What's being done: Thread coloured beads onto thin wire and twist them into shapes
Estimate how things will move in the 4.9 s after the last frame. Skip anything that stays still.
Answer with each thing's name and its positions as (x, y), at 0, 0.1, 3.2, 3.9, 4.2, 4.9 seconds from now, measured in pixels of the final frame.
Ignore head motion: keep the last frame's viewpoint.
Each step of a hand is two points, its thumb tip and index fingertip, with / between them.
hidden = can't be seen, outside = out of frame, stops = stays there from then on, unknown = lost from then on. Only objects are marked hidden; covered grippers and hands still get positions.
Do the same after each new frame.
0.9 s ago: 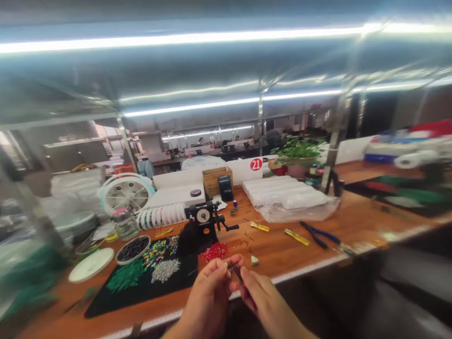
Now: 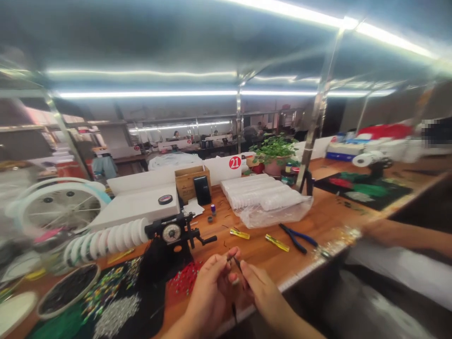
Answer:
purple-handled thread snips: (238, 266) (253, 256) (260, 260) stops
slim yellow tool: (239, 234) (239, 234) hidden outside outside (270, 254)
thin wire with green beads: (230, 262) (228, 252) outside outside outside outside
left hand: (229, 260)/(225, 268) (226, 251)/(225, 257) (240, 334)/(239, 338) (242, 335)/outside outside outside
right hand: (244, 260)/(244, 285) (253, 250)/(253, 272) unknown

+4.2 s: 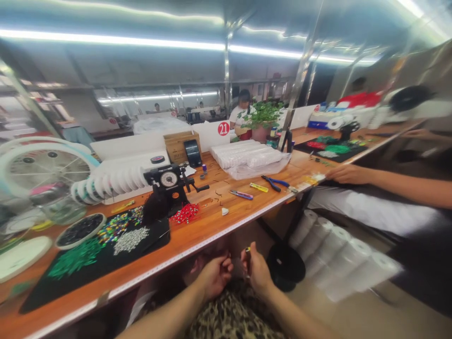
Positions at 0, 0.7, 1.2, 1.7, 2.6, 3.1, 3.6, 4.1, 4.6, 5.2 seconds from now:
slim yellow tool: (248, 261) (248, 195) stops
thin wire with green beads: (228, 258) (224, 261) (175, 287) (169, 275) (167, 276) (163, 313) (166, 323) (170, 322) (171, 333) (175, 287)
left hand: (231, 250)/(227, 258) (225, 258)/(226, 274) (164, 276)/(165, 292) (158, 283)/(161, 296) (157, 283)/(159, 299) (158, 306)/(156, 331) (159, 316)/outside (138, 330)/outside outside (176, 307)/(175, 292)
right hand: (253, 243)/(242, 258) (230, 197)/(225, 205) (190, 279)/(198, 287) (185, 266)/(188, 275) (181, 270)/(186, 278) (166, 319)/(174, 317) (173, 324)/(184, 329) (195, 327)/(201, 333) (210, 299)/(212, 308) (170, 293)/(187, 304)

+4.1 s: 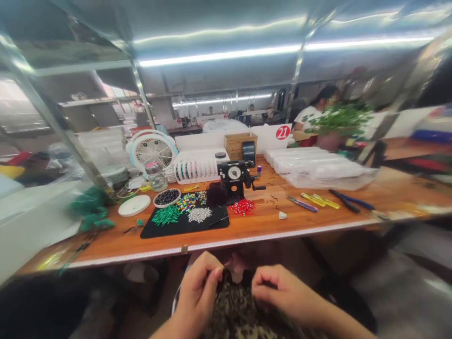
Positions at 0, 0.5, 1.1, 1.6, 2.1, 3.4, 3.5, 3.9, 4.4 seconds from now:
thin wire with green beads: (237, 277) (244, 283) (247, 251) (239, 238) (238, 238) (244, 241) (242, 245) (253, 250) (250, 252)
left hand: (219, 269)/(220, 283) (215, 298)/(229, 287) (248, 266)/(245, 256) (238, 246)/(238, 251) (237, 243)/(235, 247) (241, 263)/(242, 264) (243, 253)/(241, 258) (248, 264)/(241, 273) (241, 278)/(242, 274)
right hand: (254, 292)/(259, 300) (278, 274)/(276, 283) (245, 254)/(256, 269) (259, 214)/(259, 233) (235, 225)/(248, 239) (243, 222)/(252, 239) (239, 228)/(250, 248) (259, 219)/(270, 240) (262, 218)/(271, 232)

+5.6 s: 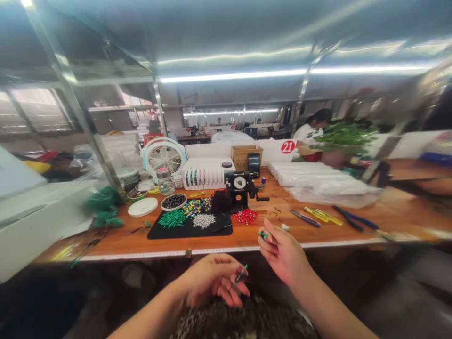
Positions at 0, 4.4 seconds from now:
thin wire with green beads: (253, 255) (244, 252)
right hand: (265, 222)/(272, 240) (263, 230)/(271, 254)

